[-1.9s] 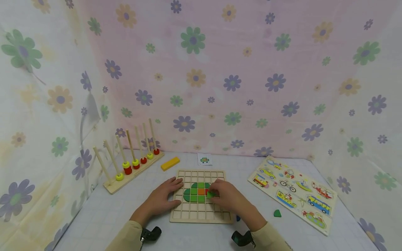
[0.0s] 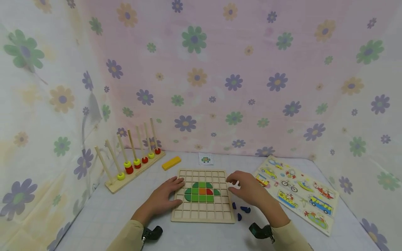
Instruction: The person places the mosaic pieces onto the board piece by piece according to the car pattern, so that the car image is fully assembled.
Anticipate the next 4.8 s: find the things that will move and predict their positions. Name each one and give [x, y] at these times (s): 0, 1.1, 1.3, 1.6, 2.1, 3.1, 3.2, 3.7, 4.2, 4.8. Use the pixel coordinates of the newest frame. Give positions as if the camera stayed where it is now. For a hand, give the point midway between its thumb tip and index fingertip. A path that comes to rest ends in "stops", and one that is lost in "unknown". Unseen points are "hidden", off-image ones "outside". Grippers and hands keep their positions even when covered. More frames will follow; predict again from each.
dark green quarter-circle tile: [278, 213] [278, 213] [278, 213] [276, 213] [270, 212] [267, 210] [266, 210] [265, 209] [261, 205] [234, 201]
right hand: [231, 187] [281, 210] [282, 214] [280, 215] [273, 215] [270, 213] [270, 213] [268, 213] [263, 208] [238, 204]

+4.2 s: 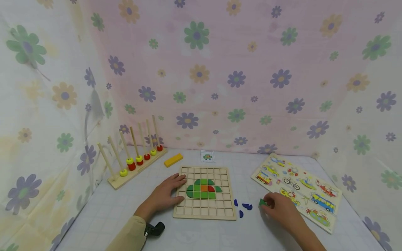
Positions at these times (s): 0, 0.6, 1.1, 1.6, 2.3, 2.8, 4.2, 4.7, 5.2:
dark green quarter-circle tile: [263, 203] [236, 198] [224, 196] [223, 196] [220, 196] stops
blue semicircle tile: [245, 206] [245, 206] [245, 206] [245, 206] [245, 206] [245, 206] [245, 206] [243, 203] [237, 196]
right hand: [265, 206] [240, 201] [228, 198] [227, 198] [224, 200] [222, 199] [249, 203] [246, 205] [239, 198]

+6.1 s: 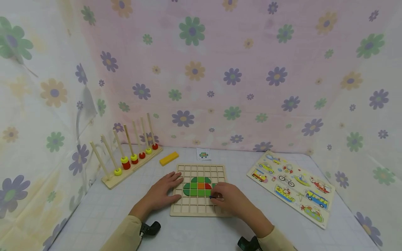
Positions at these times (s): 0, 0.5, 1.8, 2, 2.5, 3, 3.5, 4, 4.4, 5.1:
blue semicircle tile: [233, 200] [233, 200] [233, 200] [233, 200] [234, 199] [236, 196] [231, 191] [223, 190] [216, 195] [209, 199]
right hand: [215, 201] [211, 204] [236, 191] [237, 196] [238, 201] [240, 198] [234, 194] [226, 193] [219, 199] [212, 201]

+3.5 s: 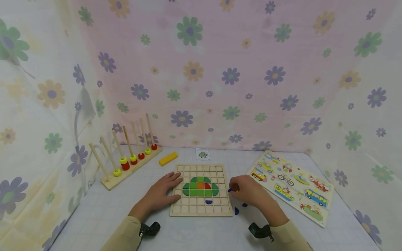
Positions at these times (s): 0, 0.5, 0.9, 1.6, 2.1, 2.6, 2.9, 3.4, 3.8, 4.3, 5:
blue semicircle tile: [230, 190] [222, 190] [215, 195] [209, 199] stops
blue semicircle tile: [245, 205] [245, 205] [245, 205] [245, 205] [245, 205] [245, 205] [245, 205] [244, 204] [243, 202] [238, 196] [221, 193]
right hand: [233, 194] [225, 193] [218, 198] [211, 201] [215, 198] [235, 194] [245, 198] [248, 206] [246, 207] [240, 200] [223, 196]

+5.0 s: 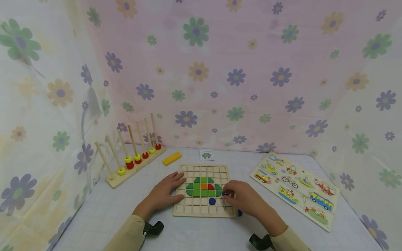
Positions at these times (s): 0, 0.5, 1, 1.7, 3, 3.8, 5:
blue semicircle tile: [224, 194] [213, 191] [201, 192] [196, 199] [196, 203] stops
right hand: [226, 197] [214, 195] [202, 196] [198, 203] [216, 188] [242, 205] [244, 210]

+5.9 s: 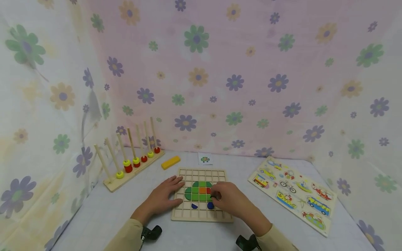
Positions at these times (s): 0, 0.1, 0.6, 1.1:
blue semicircle tile: [213, 196] [209, 195] [200, 197] [195, 203]
right hand: [215, 200] [213, 199] [201, 202] [198, 205]

